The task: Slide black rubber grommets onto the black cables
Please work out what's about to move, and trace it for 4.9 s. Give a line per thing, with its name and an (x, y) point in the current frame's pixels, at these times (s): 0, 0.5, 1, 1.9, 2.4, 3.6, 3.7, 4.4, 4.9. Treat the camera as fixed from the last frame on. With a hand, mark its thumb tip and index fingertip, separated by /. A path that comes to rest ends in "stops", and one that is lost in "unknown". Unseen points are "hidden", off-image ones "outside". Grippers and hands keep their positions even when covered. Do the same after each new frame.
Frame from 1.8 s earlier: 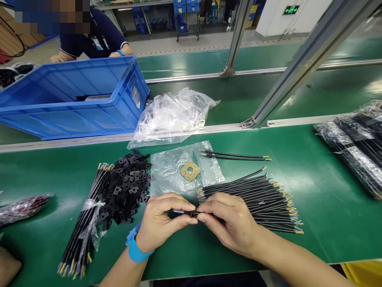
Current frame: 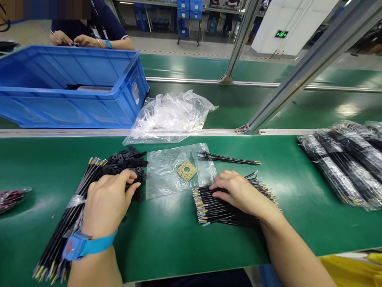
black cable: hidden (224, 179) (224, 177) (213, 195) (216, 196) (213, 205) (213, 205) (243, 173) (229, 163)
black rubber grommet: (136, 178) (136, 172) (151, 174) (169, 179) (177, 184) (190, 209) (191, 209) (212, 166) (206, 160)
left hand: (136, 179)/(137, 180) (138, 174)/(131, 173) (153, 178)/(149, 168) (169, 184)/(164, 180) (174, 189)/(173, 187) (198, 212)/(193, 208) (198, 212)/(193, 208) (150, 175)/(145, 165) (156, 176)/(154, 171)
right hand: (214, 193)/(212, 192) (206, 176)/(200, 177) (210, 175)/(201, 172) (205, 198)/(187, 189) (202, 193)/(192, 188) (194, 209)/(192, 211) (195, 209)/(193, 211) (217, 170)/(213, 168) (211, 178)/(211, 179)

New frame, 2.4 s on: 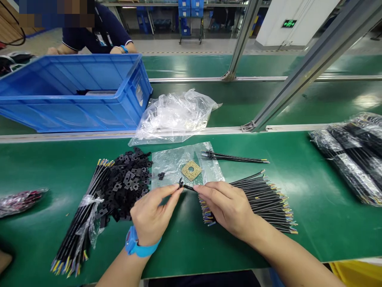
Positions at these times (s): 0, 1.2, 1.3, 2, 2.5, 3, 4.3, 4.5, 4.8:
black cable: (220, 196) (217, 205) (217, 205) (249, 172) (234, 161) stops
black rubber grommet: (181, 184) (194, 209) (195, 209) (216, 165) (210, 159) stops
black rubber grommet: (161, 175) (161, 175) (161, 175) (161, 175) (159, 174) (167, 184) hidden hidden hidden
left hand: (178, 189)/(177, 187) (202, 213)/(197, 208) (202, 212)/(197, 208) (155, 175)/(150, 165) (160, 176)/(158, 171) (164, 186)/(167, 186) (180, 190)/(178, 177) (192, 197)/(193, 189) (188, 194)/(190, 197)
right hand: (206, 193)/(195, 188) (198, 209)/(197, 211) (199, 209)/(197, 211) (221, 169)/(217, 168) (216, 177)/(216, 178) (217, 194)/(216, 195) (212, 183)/(210, 184) (209, 187)/(205, 189) (208, 189)/(206, 191)

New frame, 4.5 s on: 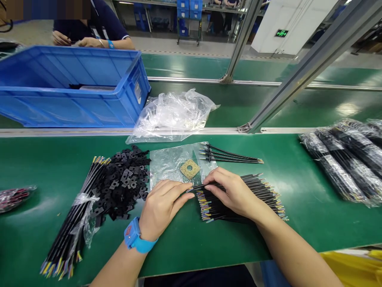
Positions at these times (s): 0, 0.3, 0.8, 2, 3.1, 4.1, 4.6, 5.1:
black rubber grommet: hidden hidden hidden (160, 187) (179, 181) (192, 204) (197, 207) (218, 159)
black cable: (226, 183) (227, 183) (224, 181) (229, 179) (222, 191) (223, 198) (220, 202) (245, 161)
left hand: (192, 194)/(193, 186) (188, 191)/(190, 194) (187, 189)/(189, 194) (159, 186)/(166, 182) (179, 182)/(180, 175) (201, 210)/(198, 198) (205, 213)/(204, 200) (130, 169)/(128, 161)
right hand: (208, 184)/(205, 187) (208, 186)/(206, 188) (208, 185)/(205, 188) (208, 175)/(205, 177) (211, 192)/(198, 189) (203, 202)/(199, 203) (200, 206)/(199, 211) (225, 162)/(219, 161)

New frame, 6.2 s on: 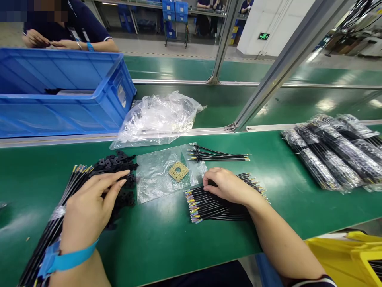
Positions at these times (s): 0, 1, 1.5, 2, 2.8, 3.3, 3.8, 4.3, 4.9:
black cable: hidden (218, 179) (215, 183) (208, 189) (205, 197) (204, 205) (205, 204) (229, 159) (222, 161)
black rubber grommet: (128, 175) (146, 180) (159, 182) (163, 186) (174, 199) (181, 209) (182, 209) (204, 158) (199, 158)
left hand: (120, 180)/(127, 172) (148, 185)/(141, 175) (160, 185)/(157, 178) (166, 189)/(164, 181) (180, 203)/(176, 194) (184, 212)/(184, 205) (185, 218)/(186, 201) (114, 182)/(116, 181) (128, 181)/(128, 182)
right hand: (206, 187)/(205, 187) (200, 174)/(195, 175) (196, 181)/(188, 178) (198, 188)/(183, 185) (190, 198)/(186, 196) (185, 206)/(185, 210) (183, 207)/(183, 210) (210, 158)/(205, 157) (207, 187)/(205, 186)

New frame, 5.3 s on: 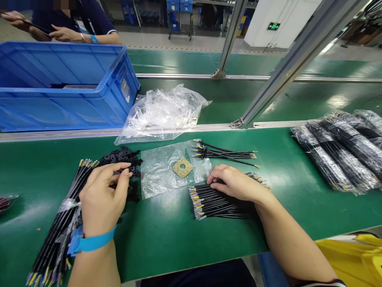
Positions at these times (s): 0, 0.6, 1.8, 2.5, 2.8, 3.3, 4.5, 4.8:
black cable: hidden hidden (218, 176) (218, 178) (213, 183) (213, 187) (206, 201) (205, 201)
black rubber grommet: (131, 168) (134, 167) (146, 172) (165, 178) (170, 182) (171, 184) (185, 204) (186, 204)
left hand: (127, 169)/(128, 166) (138, 172)/(131, 162) (147, 176)/(142, 167) (166, 182)/(164, 173) (172, 184)/(170, 176) (176, 189)/(173, 180) (192, 208)/(191, 198) (191, 207)/(191, 198)
right hand: (213, 184)/(210, 186) (209, 188)/(209, 190) (199, 172)/(194, 173) (203, 176)/(192, 172) (203, 181)/(194, 180) (201, 187)/(190, 183) (189, 202)/(189, 206) (189, 203)/(189, 207)

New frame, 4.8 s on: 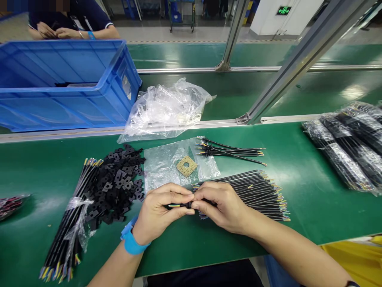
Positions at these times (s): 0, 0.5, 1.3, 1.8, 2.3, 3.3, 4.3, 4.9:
black cable: (209, 203) (227, 183) (233, 163) (235, 160) stops
black rubber grommet: (189, 205) (199, 181) (211, 163) (210, 157) stops
black cable: hidden hidden hidden hidden hidden (226, 176) (216, 180) (218, 180)
left hand: (195, 209)/(195, 199) (128, 175)/(127, 164) (135, 179)/(137, 179) (133, 169)/(135, 162) (137, 171)/(135, 163) (139, 173)/(139, 167) (173, 191)/(179, 195) (183, 195)/(179, 184)
right hand: (192, 204)/(193, 208) (206, 180)/(203, 179) (220, 173)/(218, 173) (221, 164)/(220, 164) (217, 184)/(216, 183) (216, 177)/(211, 179) (205, 190)/(197, 191) (209, 186)/(198, 186)

